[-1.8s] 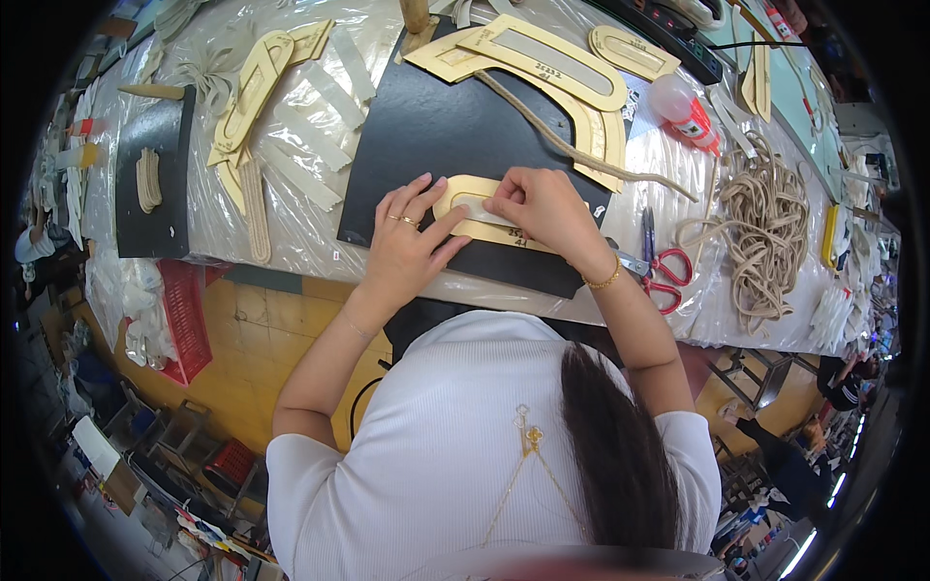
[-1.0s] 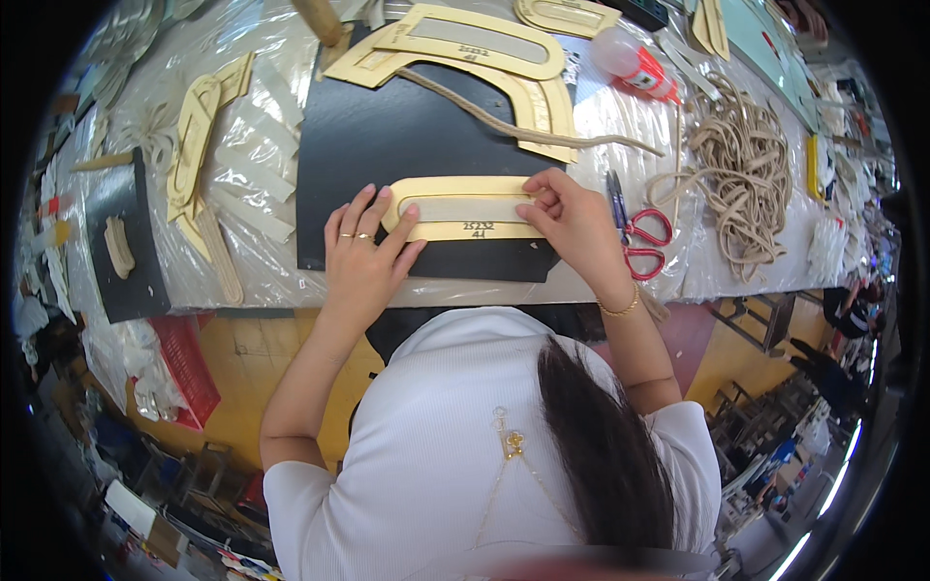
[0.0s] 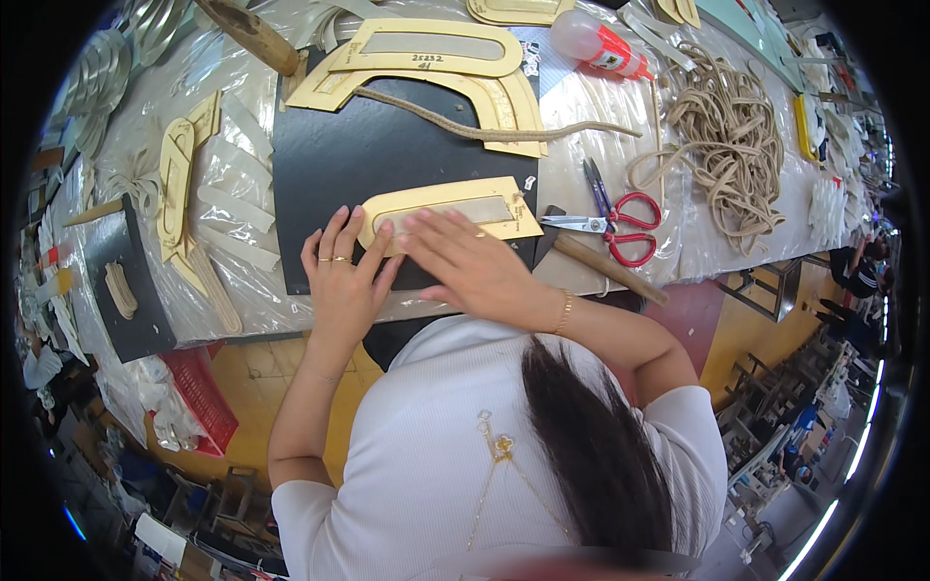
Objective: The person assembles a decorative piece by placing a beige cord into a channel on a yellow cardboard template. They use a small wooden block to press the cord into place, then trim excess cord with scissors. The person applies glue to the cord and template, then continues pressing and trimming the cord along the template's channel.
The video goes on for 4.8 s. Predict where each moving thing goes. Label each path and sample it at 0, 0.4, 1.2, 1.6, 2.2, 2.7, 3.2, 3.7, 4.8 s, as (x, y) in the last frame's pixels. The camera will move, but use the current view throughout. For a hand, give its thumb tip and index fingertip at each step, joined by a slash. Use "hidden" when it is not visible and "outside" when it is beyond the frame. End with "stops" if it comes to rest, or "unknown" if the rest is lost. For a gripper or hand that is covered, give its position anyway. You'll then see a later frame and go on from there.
yellow cardboard template with grey channel: (450, 212) (442, 215) (436, 214) (407, 220) (418, 221) (405, 221) (405, 221) (405, 221) (429, 213)
beige braided cord: (497, 135) (497, 135) (520, 85) (505, 153) (458, 195) (434, 248) (432, 266) (468, 255) (553, 173)
left hand: (394, 260)/(387, 225) (396, 259)/(390, 225) (407, 247)/(430, 218) (428, 279)/(401, 241) (391, 260)/(369, 226) (403, 281)/(380, 234) (387, 295)/(381, 262) (378, 295)/(369, 263) (373, 243)/(365, 223)
right hand: (429, 298)/(405, 237) (478, 274)/(463, 213) (502, 110)/(525, 99) (494, 176)/(484, 141) (450, 218)/(447, 195) (424, 247)/(434, 257) (430, 275)/(425, 273) (448, 273)/(441, 241) (543, 173)/(522, 170)

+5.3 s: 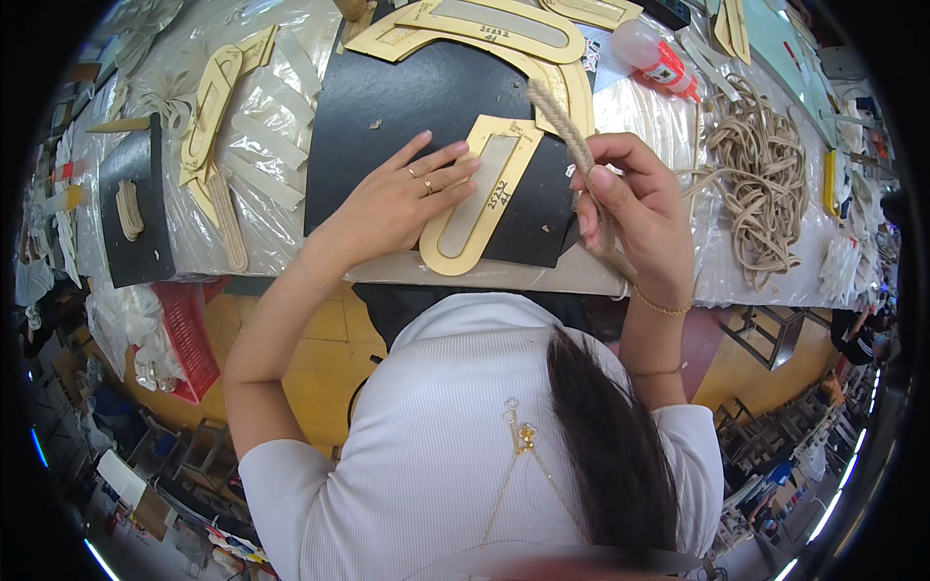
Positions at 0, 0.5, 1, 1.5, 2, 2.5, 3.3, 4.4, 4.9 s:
yellow cardboard template with grey channel: (478, 195) (451, 183) (451, 195) (453, 197) (450, 197) (450, 197) (446, 198) (461, 199) (460, 199)
beige braided cord: (589, 167) (491, 185) (458, 195) (459, 196) (455, 197) (470, 197) (467, 197) (517, 194) (520, 195)
left hand: (433, 207)/(461, 188) (425, 224)/(419, 198) (414, 219)/(392, 201) (411, 221)/(399, 212) (410, 221)/(413, 190) (406, 224)/(409, 190) (419, 229)/(416, 191) (476, 242)/(481, 194) (503, 244)/(511, 196)
right hand: (593, 165)/(573, 150) (491, 183)/(488, 181) (454, 195)/(458, 190) (456, 196)/(461, 193) (458, 199)/(461, 195) (478, 202)/(478, 191) (475, 202)/(478, 192) (534, 198)/(530, 188) (532, 197)/(530, 188)

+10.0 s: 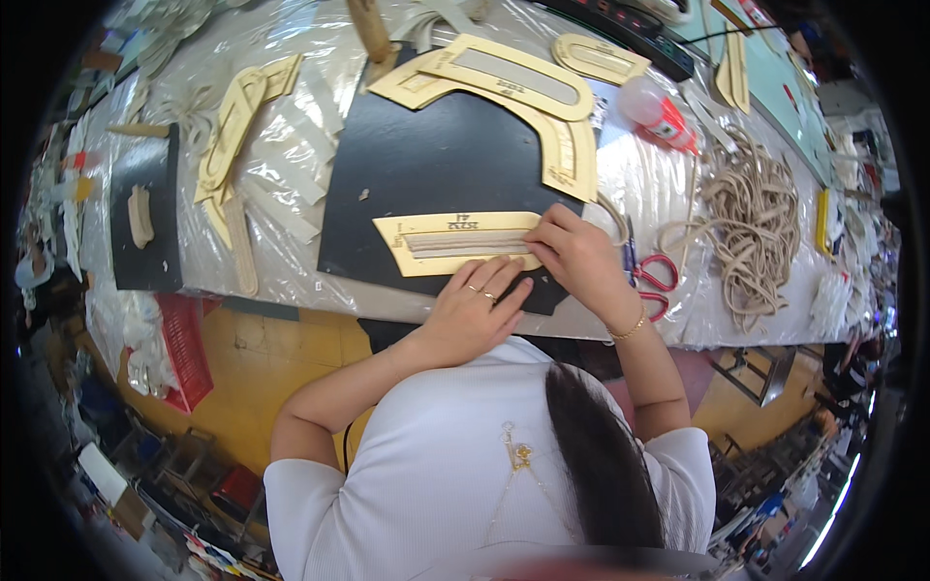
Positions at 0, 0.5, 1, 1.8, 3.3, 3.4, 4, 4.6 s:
yellow cardboard template with grey channel: (465, 243) (463, 242) (464, 242) (464, 215) stops
beige braided cord: (520, 240) (526, 240) (459, 219) (609, 188) (532, 113) (532, 113) (564, 195) (592, 208)
left hand: (515, 316)/(530, 284) (521, 304)/(532, 273) (526, 303)/(529, 280) (454, 267)/(460, 242) (462, 301)/(467, 272) (461, 300)/(466, 273) (442, 290)/(437, 268) (492, 273)/(500, 257)
right hand: (532, 247)/(535, 240) (533, 247)/(534, 233) (478, 214)/(473, 200) (620, 188)/(620, 151) (472, 167)/(479, 148) (472, 165)/(479, 144) (580, 201)/(597, 194) (617, 196)/(614, 195)

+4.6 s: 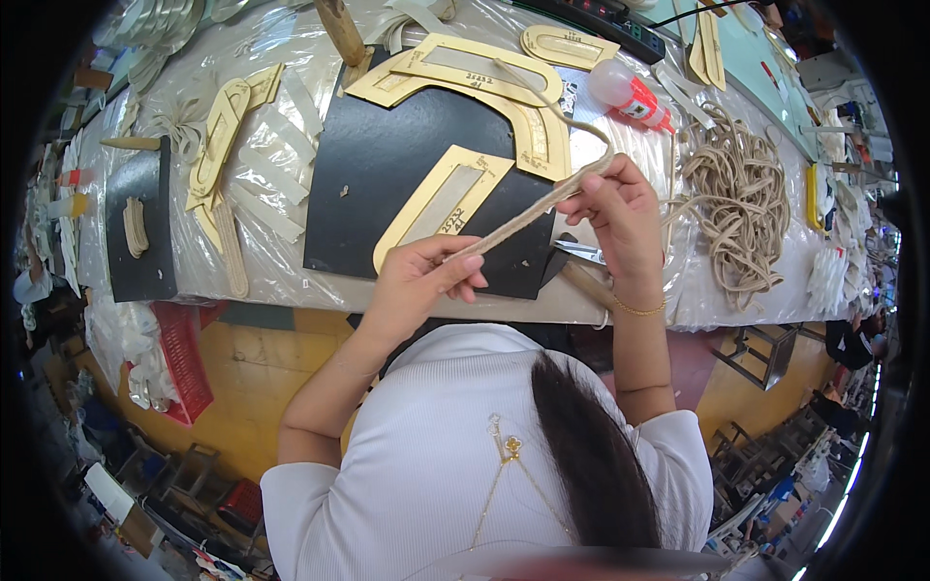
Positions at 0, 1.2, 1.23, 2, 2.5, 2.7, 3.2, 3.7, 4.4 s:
beige braided cord: (567, 189) (605, 202) (606, 202) (578, 220) (566, 227) (567, 225) (577, 222) stops
left hand: (471, 258)/(479, 244) (477, 255)/(481, 233) (479, 256)/(483, 233) (476, 277)/(480, 262) (460, 286)/(461, 268) (460, 285)/(459, 267) (465, 276)/(462, 254) (453, 277)/(450, 253) (452, 276)/(451, 257)
right hand: (588, 172)/(586, 172) (728, 189)/(749, 164) (727, 189)/(748, 166) (663, 196)/(681, 170) (481, 288)/(476, 265) (479, 282)/(475, 267) (478, 266)/(474, 254) (475, 269)/(470, 246) (471, 267)/(468, 248)

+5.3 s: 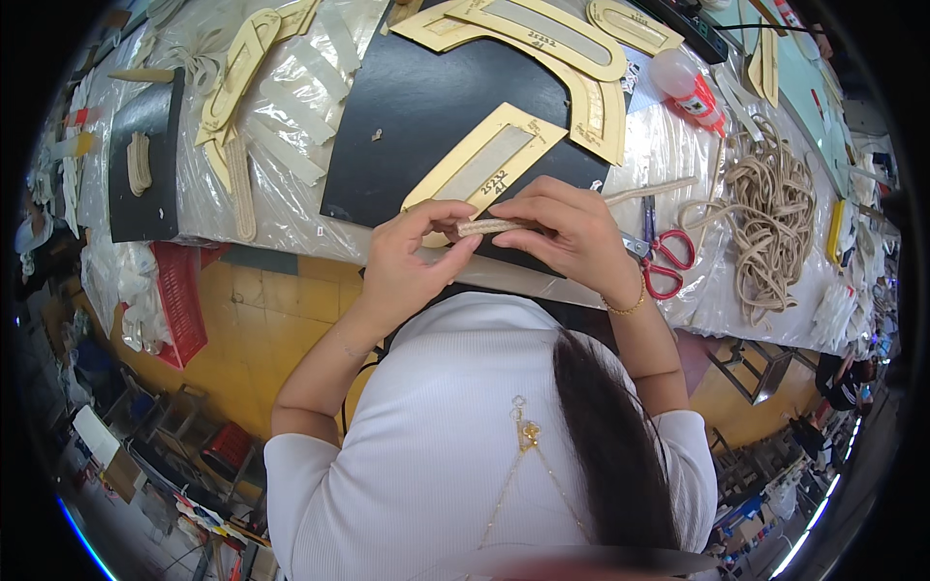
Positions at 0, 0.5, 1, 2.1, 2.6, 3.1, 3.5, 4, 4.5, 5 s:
yellow cardboard template with grey channel: (481, 167) (481, 167) (481, 167) (481, 167) (481, 167) (481, 167) (481, 167) (457, 172) (488, 192) (486, 185)
beige braided cord: (610, 199) (612, 196) (611, 194) (524, 238) (507, 205) (518, 196) (757, 242) (516, 168) (498, 180) (495, 204)
left hand: (472, 239)/(469, 207) (466, 238)/(448, 191) (469, 244)/(469, 219) (435, 248)/(433, 232) (319, 223)/(307, 208) (288, 213)/(274, 198) (448, 282)/(447, 235) (398, 217)/(407, 169) (422, 223)/(430, 177) (480, 229)/(469, 177)
right hand: (501, 243)/(498, 209) (501, 235)/(501, 213) (495, 242)/(499, 220) (497, 255)/(490, 232) (639, 228)/(640, 217) (687, 231)/(689, 224) (847, 272)/(849, 253) (514, 165)/(513, 160) (500, 180)/(501, 176) (501, 207)/(498, 194)

